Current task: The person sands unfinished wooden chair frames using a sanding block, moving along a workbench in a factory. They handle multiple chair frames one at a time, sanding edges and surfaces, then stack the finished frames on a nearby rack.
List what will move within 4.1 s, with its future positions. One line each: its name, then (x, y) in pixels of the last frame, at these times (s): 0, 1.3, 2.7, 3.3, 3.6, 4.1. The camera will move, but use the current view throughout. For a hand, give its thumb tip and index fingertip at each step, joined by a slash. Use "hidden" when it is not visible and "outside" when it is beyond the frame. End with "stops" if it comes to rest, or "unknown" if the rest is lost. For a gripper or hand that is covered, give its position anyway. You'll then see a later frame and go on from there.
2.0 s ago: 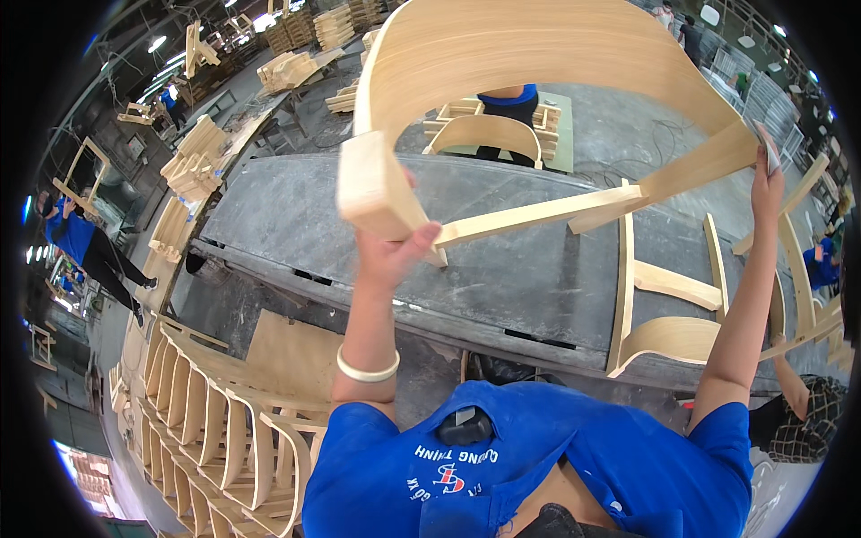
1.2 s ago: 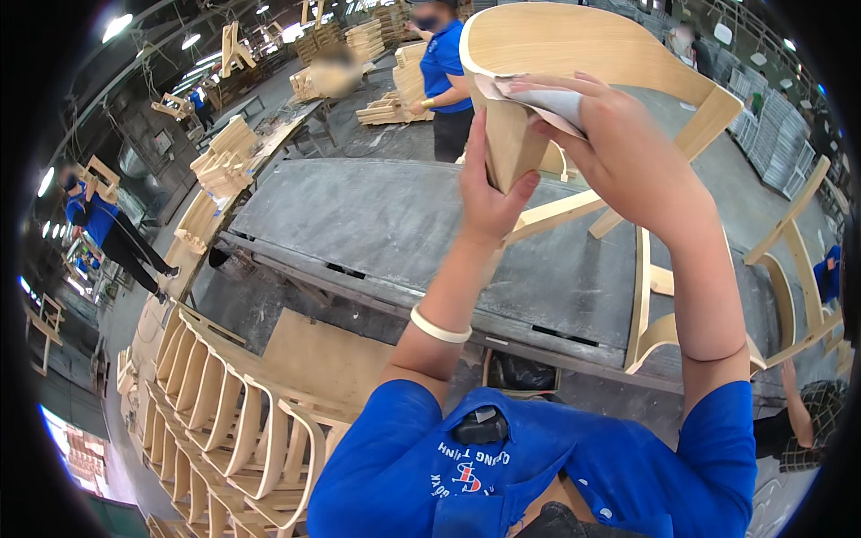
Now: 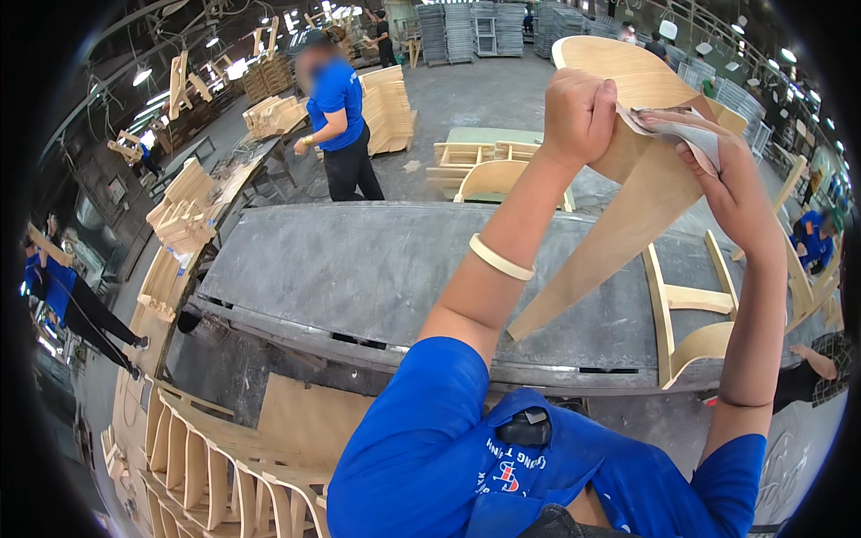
wooden chair frame with curved backrest: (639, 101) (642, 97) (632, 97) (614, 87) (611, 85) (606, 86)
folded sandpaper sheet: (679, 132) (665, 132) (711, 159) (660, 126) (661, 122) (675, 133)
left hand: (608, 87)/(598, 113) (580, 75)/(579, 102) (566, 72)/(569, 95) (556, 71)/(558, 99) (548, 66)/(554, 92) (549, 68)/(553, 95)
right hand: (687, 151)/(669, 128) (681, 152)/(659, 125) (707, 171)/(685, 132) (678, 149)/(661, 117) (684, 148)/(667, 121) (676, 149)/(662, 119)

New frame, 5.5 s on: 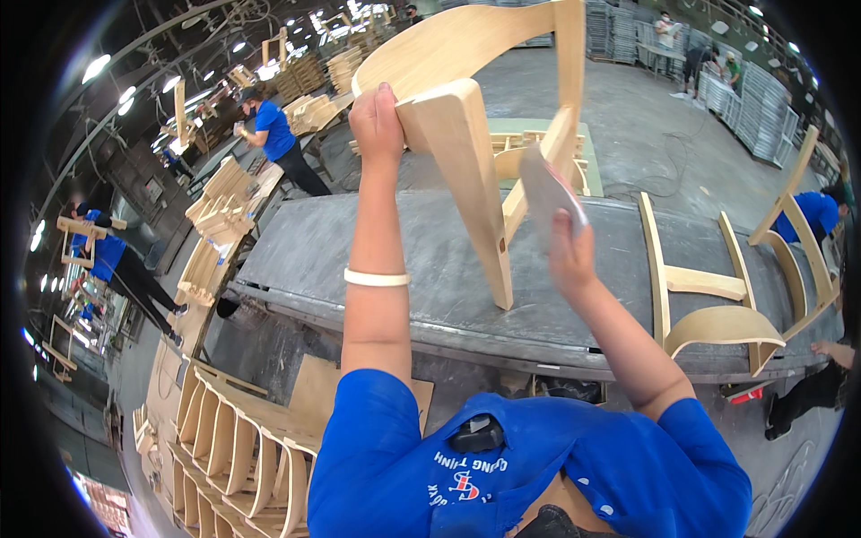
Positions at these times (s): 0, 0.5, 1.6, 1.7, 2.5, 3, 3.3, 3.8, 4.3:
wooden chair frame with curved backrest: (451, 67) (436, 60) (395, 132) (390, 132) (422, 171) (393, 128) (406, 108) (466, 116) (456, 112)
folded sandpaper sheet: (549, 191) (546, 173) (551, 77) (554, 80) (592, 158) (633, 159) (643, 135) (586, 75) (730, 168)
left hand: (384, 87)/(391, 111) (436, 85)/(426, 111) (511, 132)/(481, 110) (511, 137)/(485, 112) (356, 123)/(347, 142) (522, 93)/(500, 100) (588, 91)/(584, 76) outside/(402, 9) outside/(470, 7)
right hand: (555, 205)/(546, 168) (527, 162)/(538, 117) (551, 82)/(537, 51) (548, 86)/(536, 58) (579, 197)/(553, 154) (616, 169)/(599, 128) (632, 140)/(610, 102) (564, 89)/(547, 40) (749, 173)/(729, 150)

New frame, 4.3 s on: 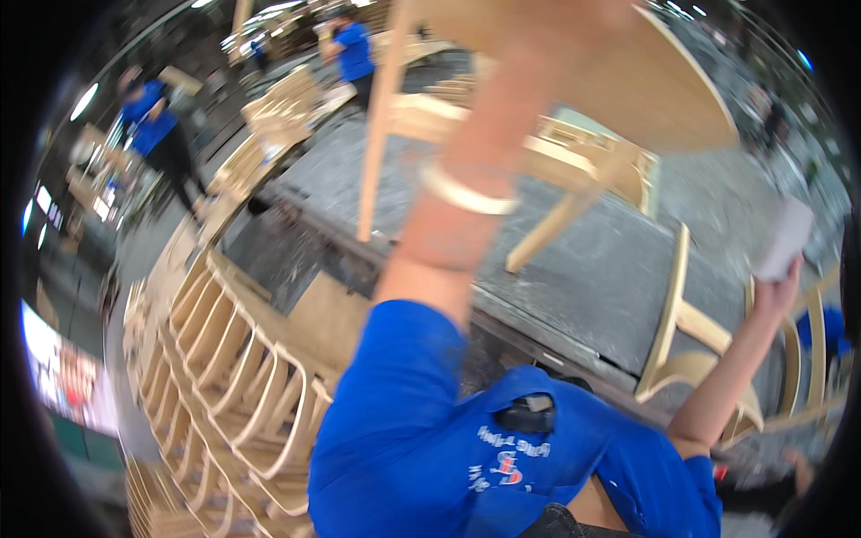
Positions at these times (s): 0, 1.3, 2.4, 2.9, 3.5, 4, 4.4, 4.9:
wooden chair frame with curved backrest: (579, 74) (585, 179) (670, 126) hidden hidden hidden hidden hidden
folded sandpaper sheet: (783, 238) (722, 220) (770, 314) hidden hidden hidden hidden hidden
left hand: outside outside/(466, 6) outside unknown
right hand: (798, 251)/(787, 223) (707, 233)/(693, 208) (766, 329)/(758, 295) unknown

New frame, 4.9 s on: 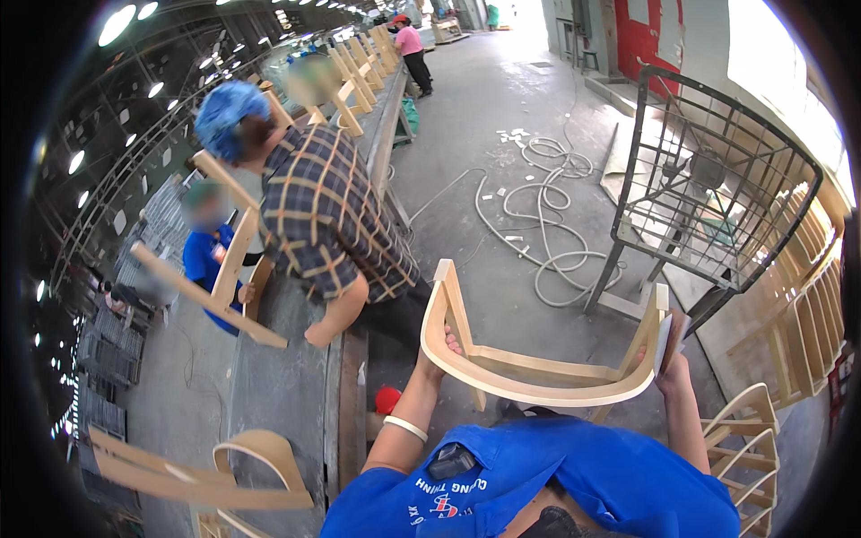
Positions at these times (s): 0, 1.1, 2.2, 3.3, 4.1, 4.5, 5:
wooden chair frame with curved backrest: (545, 387) (505, 208) (528, 128) (531, 98) (541, 87) (534, 103) (528, 105)
folded sandpaper sheet: (667, 342) (574, 168) (596, 127) (602, 100) (604, 89) (602, 104) (598, 104)
left hand: (438, 325)/(447, 328) (428, 196)/(440, 199) (478, 106)/(481, 111) (488, 80)/(496, 86) (501, 73)/(505, 76) (497, 82)/(500, 86) (493, 86)/(495, 92)
right hand: (660, 338)/(649, 337) (582, 168)/(573, 174) (592, 127)/(586, 131) (598, 105)/(596, 107) (597, 90)/(595, 94) (598, 101)/(595, 106) (596, 100)/(593, 106)

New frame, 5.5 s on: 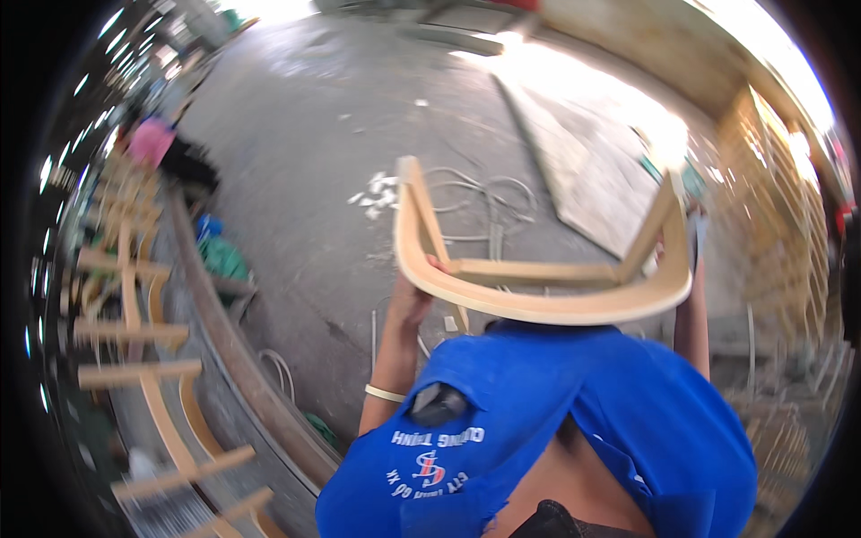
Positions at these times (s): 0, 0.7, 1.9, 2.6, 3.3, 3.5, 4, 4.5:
wooden chair frame with curved backrest: (538, 304) (675, 217) (759, 197) (773, 247) (774, 247) (774, 246) (777, 240) (786, 242)
folded sandpaper sheet: (696, 235) (739, 262) (797, 279) (792, 280) (787, 269) (787, 270) (791, 263) (789, 280)
left hand: (420, 261)/(434, 262) (577, 112)/(592, 131) (742, 140)/(740, 146) (748, 195)/(745, 196) (747, 200)/(743, 202) (748, 198)/(743, 200) (752, 198)/(746, 199) (757, 205)/(749, 196)
right hand: (700, 231)/(680, 218) (740, 251)/(731, 241) (801, 278)/(793, 273) (797, 279)/(791, 274) (791, 268)/(785, 266) (791, 269)/(786, 267) (798, 267)/(792, 265) (795, 292)/(789, 288)

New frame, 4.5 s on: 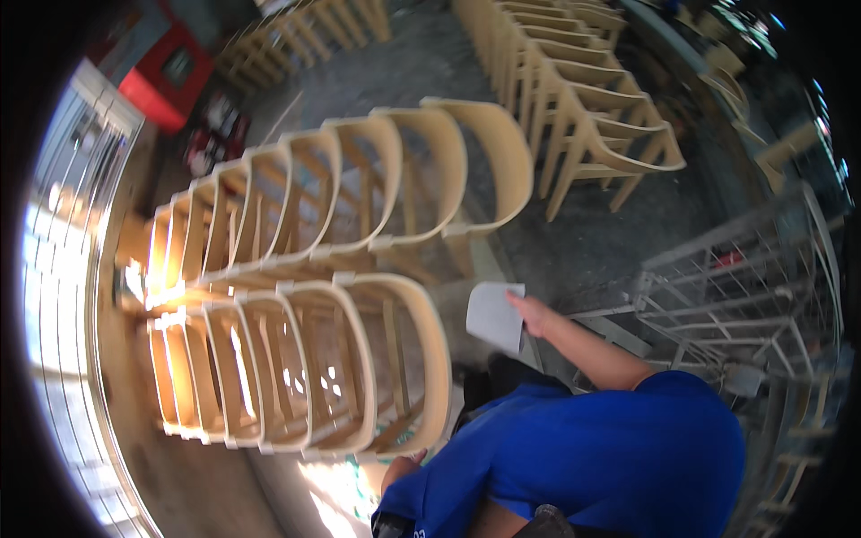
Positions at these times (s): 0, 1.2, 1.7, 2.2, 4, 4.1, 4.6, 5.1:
folded sandpaper sheet: (494, 316) (633, 523) hidden hidden (740, 217) (739, 199) (737, 146) (743, 120)
left hand: (428, 448)/(422, 460) (624, 517)/(621, 513) (736, 501)/(736, 503) unknown
right hand: (505, 290)/(495, 299) (646, 531)/(638, 521) (664, 517)/(653, 517) (712, 457)/(703, 462) (741, 210)/(738, 216) (741, 190)/(736, 197) (743, 143)/(737, 145) (745, 122)/(744, 121)

